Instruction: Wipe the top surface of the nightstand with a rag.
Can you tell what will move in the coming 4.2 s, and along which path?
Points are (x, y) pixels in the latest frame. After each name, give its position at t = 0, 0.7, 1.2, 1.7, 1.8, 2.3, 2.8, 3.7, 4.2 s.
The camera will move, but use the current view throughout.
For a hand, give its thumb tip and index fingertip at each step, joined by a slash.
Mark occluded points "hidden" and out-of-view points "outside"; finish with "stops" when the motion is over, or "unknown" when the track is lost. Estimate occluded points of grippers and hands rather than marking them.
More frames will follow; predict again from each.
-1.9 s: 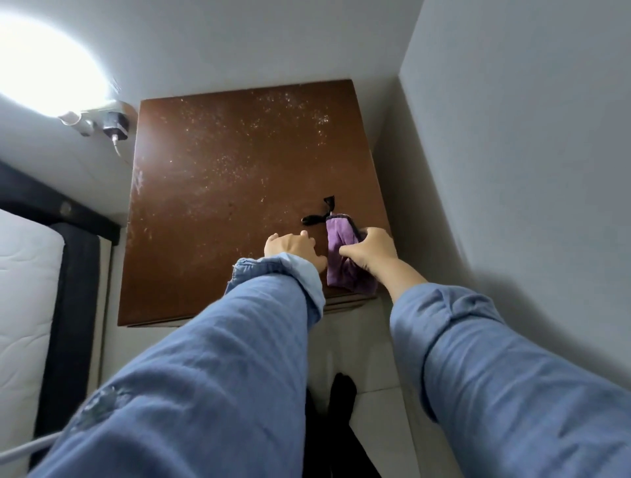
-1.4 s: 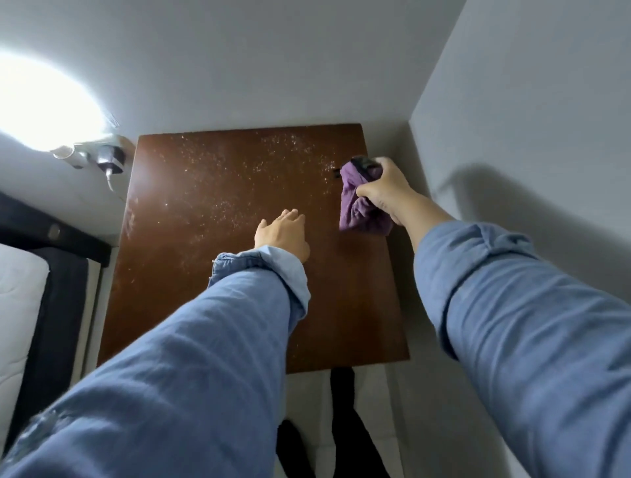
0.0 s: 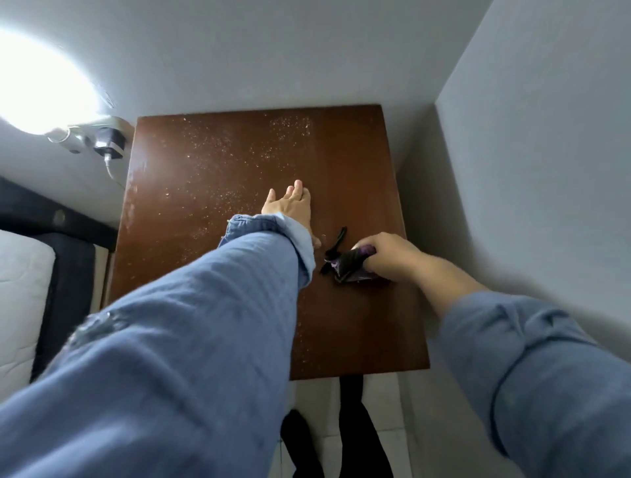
purple and black rag: (355, 264) (287, 111) (297, 224) (313, 270) (323, 227) (306, 109) (234, 139) (244, 300) (216, 128)
left hand: (319, 243)/(305, 185) (270, 252)/(252, 186) (265, 246)/(250, 189) (268, 254)/(246, 189) (263, 252)/(238, 188) (220, 253)/(195, 189) (216, 253)/(191, 189) (218, 252)/(192, 194) (174, 260)/(151, 197)
right hand: (364, 265)/(346, 264) (302, 120)/(292, 102) (315, 223)/(290, 215) (325, 271)/(303, 258) (325, 223)/(314, 203) (310, 112)/(320, 101) (246, 144)/(232, 133) (255, 286)/(233, 282) (230, 128)/(233, 112)

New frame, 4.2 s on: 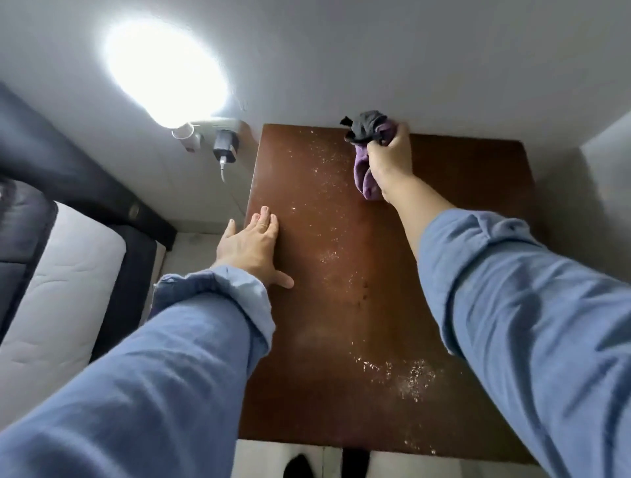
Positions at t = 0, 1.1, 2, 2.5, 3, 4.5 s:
purple and black rag: (368, 146) (322, 328) (301, 139) (252, 171) (249, 245) (296, 280)
left hand: (294, 281)/(273, 209) (289, 276)/(265, 209) (266, 285)/(230, 247) (267, 283)/(231, 247) (274, 330)/(221, 278) (279, 425)/(227, 362)
right hand: (376, 148)/(380, 132) (329, 331)/(309, 327) (310, 144)/(313, 123) (261, 180)/(245, 162) (256, 249)/(241, 235) (323, 280)/(289, 258)

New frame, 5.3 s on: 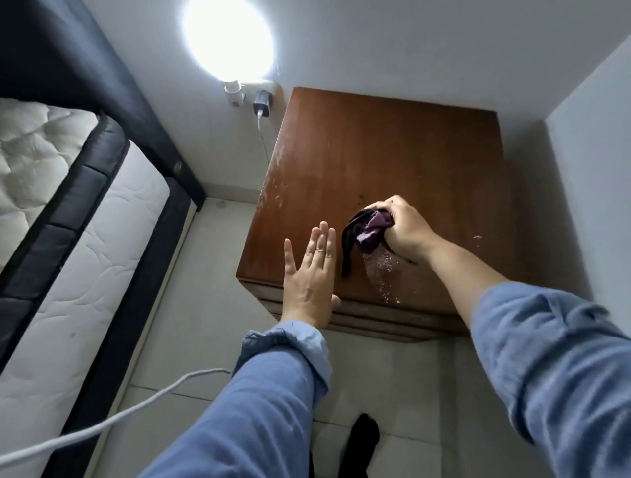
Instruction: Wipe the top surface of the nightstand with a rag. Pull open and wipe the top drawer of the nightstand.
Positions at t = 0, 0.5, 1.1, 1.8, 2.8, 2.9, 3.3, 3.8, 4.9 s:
purple and black rag: (369, 230) (365, 252) (433, 222) (421, 296) (472, 268) (476, 287) (491, 337) (507, 367) (485, 361)
left hand: (338, 292)/(325, 227) (338, 291)/(335, 219) (388, 292)/(406, 229) (383, 295)/(393, 232) (435, 305)/(443, 228) (435, 304)/(442, 229) (435, 307)/(437, 235) (381, 343)/(385, 289) (265, 318)/(236, 290)
right hand: (379, 228)/(360, 216) (376, 249)/(356, 236) (454, 222)/(431, 204) (432, 296)/(412, 281) (495, 269)/(484, 254) (500, 287)/(485, 271) (502, 340)/(492, 327) (531, 387)/(523, 353) (490, 359)/(499, 338)

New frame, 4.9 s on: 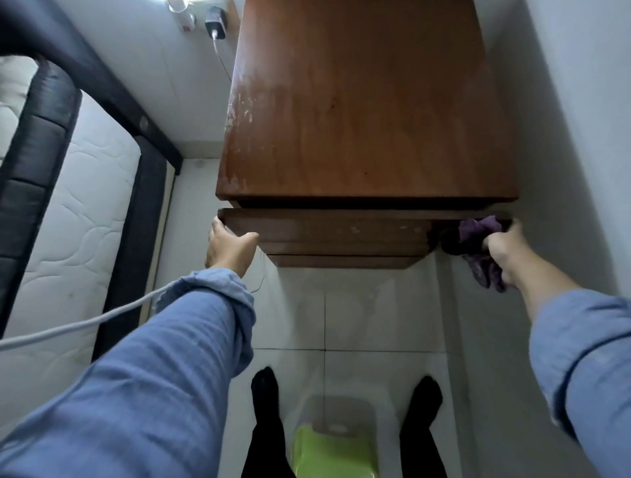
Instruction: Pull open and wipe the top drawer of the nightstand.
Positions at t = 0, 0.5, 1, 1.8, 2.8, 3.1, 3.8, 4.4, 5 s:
purple and black rag: (477, 244) (492, 257) (413, 243) (260, 243) (250, 225) (274, 243) (274, 245) (309, 244) (340, 241)
brown wooden drawer with keyhole: (355, 227) (356, 256) (352, 218) stops
left hand: (252, 237)/(219, 218) (289, 266)/(257, 220) (331, 283)/(309, 228) (217, 248)/(223, 244) (209, 226)/(222, 204) (219, 226)/(229, 207) (226, 235)/(233, 211) (259, 248)/(243, 232) (313, 263)/(304, 229)
right hand: (482, 240)/(488, 221) (506, 269)/(496, 243) (430, 267)/(424, 232) (281, 251)/(274, 214) (259, 223)/(238, 211) (284, 242)/(262, 226) (289, 244)/(269, 233) (324, 248)/(305, 235) (353, 242)/(329, 230)

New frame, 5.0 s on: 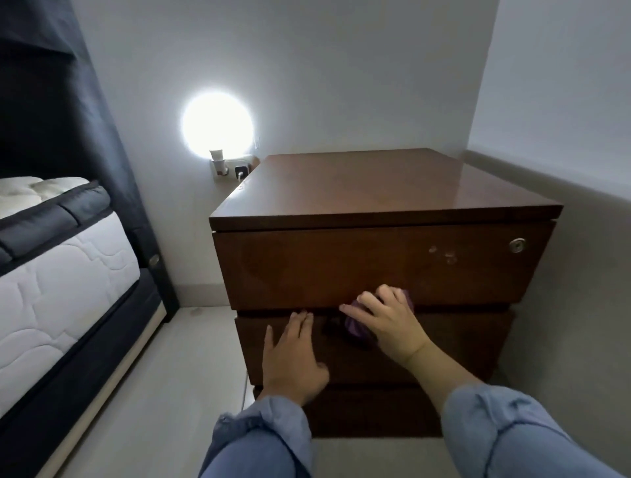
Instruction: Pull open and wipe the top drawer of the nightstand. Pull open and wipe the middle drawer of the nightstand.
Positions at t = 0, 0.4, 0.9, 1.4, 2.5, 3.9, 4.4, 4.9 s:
purple and black rag: (359, 323) (387, 269) (448, 245) (511, 262) (500, 332) (504, 323) (513, 341) (513, 329)
plain brown wooden drawer: (373, 355) (373, 355) (373, 355) (373, 355) (373, 355) (367, 356) (367, 382) (369, 402)
left hand: (323, 356)/(311, 304) (371, 359)/(353, 304) (414, 359)/(396, 304) (414, 365)/(395, 305) (302, 344)/(278, 325) (264, 303)/(234, 319) (252, 320)/(225, 335) (253, 338)/(219, 336)
right hand: (377, 329)/(343, 300) (391, 267)/(380, 251) (453, 230)/(448, 218) (514, 258)/(511, 244) (513, 335)/(519, 307) (502, 325)/(508, 308) (513, 340)/(508, 328) (521, 336)/(522, 311)

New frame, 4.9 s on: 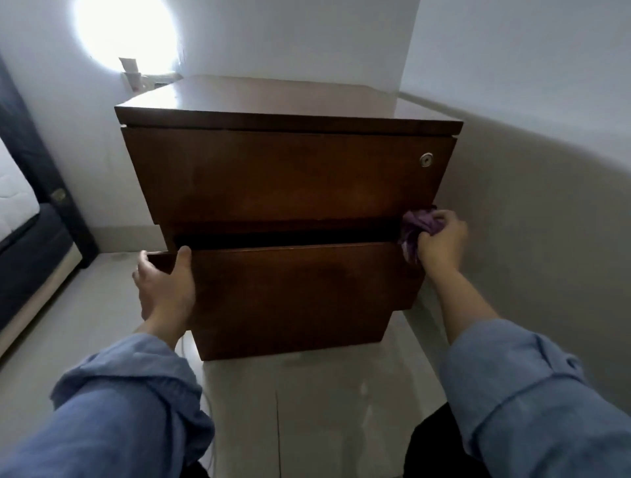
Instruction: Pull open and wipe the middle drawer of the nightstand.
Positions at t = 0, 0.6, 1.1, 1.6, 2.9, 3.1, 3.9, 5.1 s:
purple and black rag: (418, 231) (335, 240) (313, 236) (168, 257) (194, 268) (206, 275) (213, 274) (206, 268)
plain brown wooden drawer: (294, 288) (282, 276) stops
left hand: (180, 244)/(143, 248) (158, 242)/(151, 246) (161, 238)/(172, 249) (130, 243)/(167, 241) (146, 243)/(174, 245) (157, 244)/(182, 239) (169, 228)/(171, 240) (143, 239)/(175, 242)
right hand: (423, 234)/(426, 215) (333, 255)/(340, 226) (317, 251)/(335, 225) (183, 275)/(165, 237) (200, 285)/(193, 280) (211, 289)/(209, 287) (223, 294)/(210, 279) (207, 272)/(202, 253)

